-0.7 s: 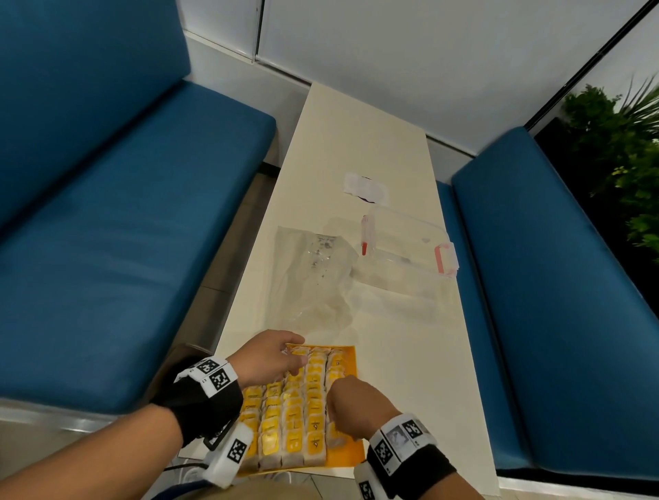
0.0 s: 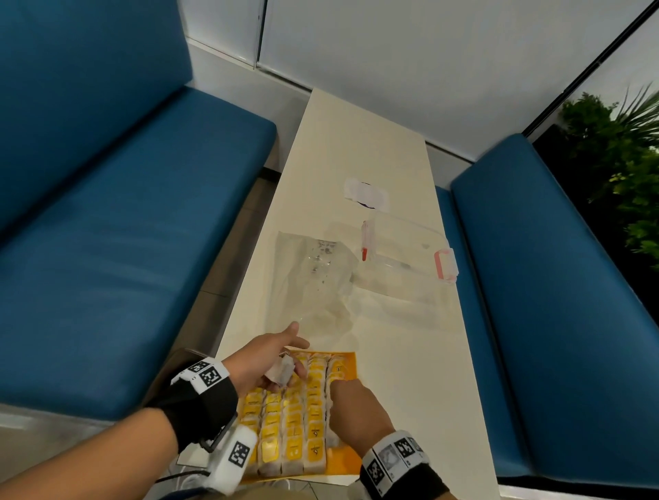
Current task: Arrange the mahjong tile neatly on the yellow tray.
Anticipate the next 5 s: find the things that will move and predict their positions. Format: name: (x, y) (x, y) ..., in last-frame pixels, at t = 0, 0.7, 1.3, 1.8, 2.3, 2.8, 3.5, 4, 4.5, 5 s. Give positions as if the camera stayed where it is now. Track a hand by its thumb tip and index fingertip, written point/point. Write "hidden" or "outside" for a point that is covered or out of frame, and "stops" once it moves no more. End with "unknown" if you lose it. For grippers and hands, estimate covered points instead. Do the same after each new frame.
small yellow and white tile: (281, 369) (292, 364) (319, 357) (331, 363) (340, 456) hidden hidden hidden hidden hidden
small yellow and white tile: hidden hidden hidden (284, 359) (281, 364) (280, 362) (280, 368) (291, 362) (292, 374) (308, 336)
left hand: (298, 322)/(309, 348) (297, 313)/(320, 345) (315, 356)/(314, 357) (310, 364)/(312, 355) (301, 368)/(305, 361) (300, 362)/(304, 360) (285, 316)/(301, 349) (298, 308)/(311, 343) (296, 307)/(313, 338) (311, 344)/(307, 346)
right hand: (337, 398)/(333, 395) (304, 359)/(294, 355) (321, 355)/(321, 352) (342, 368)/(342, 370) (357, 440)/(342, 445) (344, 424)/(335, 417) (338, 437)/(337, 441) (299, 358)/(294, 343) (296, 368)/(286, 361) (315, 336)/(319, 328)

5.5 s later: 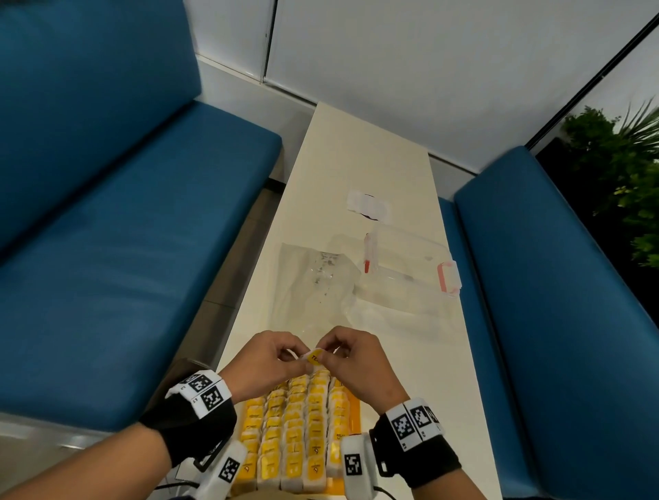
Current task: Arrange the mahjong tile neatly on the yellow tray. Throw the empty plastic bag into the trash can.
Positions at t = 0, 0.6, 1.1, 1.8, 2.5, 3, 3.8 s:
yellow tray of tiles: (299, 431) (299, 431) (299, 431) (299, 431) (317, 427) (331, 427) (331, 427)
empty clear plastic bag: (314, 294) (314, 294) (314, 294) (314, 294) (314, 294) (314, 294) (302, 274)
small yellow and white tile: (314, 357) (339, 465) hidden hidden (359, 480) (359, 480) hidden
left hand: (314, 367)/(313, 361) (262, 371)/(263, 362) (256, 379)/(260, 366) (258, 379)/(260, 367) (274, 392)/(272, 370) (274, 357)/(269, 332) (254, 299)/(265, 277)
right hand: (319, 354)/(319, 353) (356, 445)/(346, 454) (348, 484)/(344, 479) (330, 470)/(338, 476) (374, 417)/(371, 417) (381, 352)/(386, 338) (306, 296)/(305, 278)

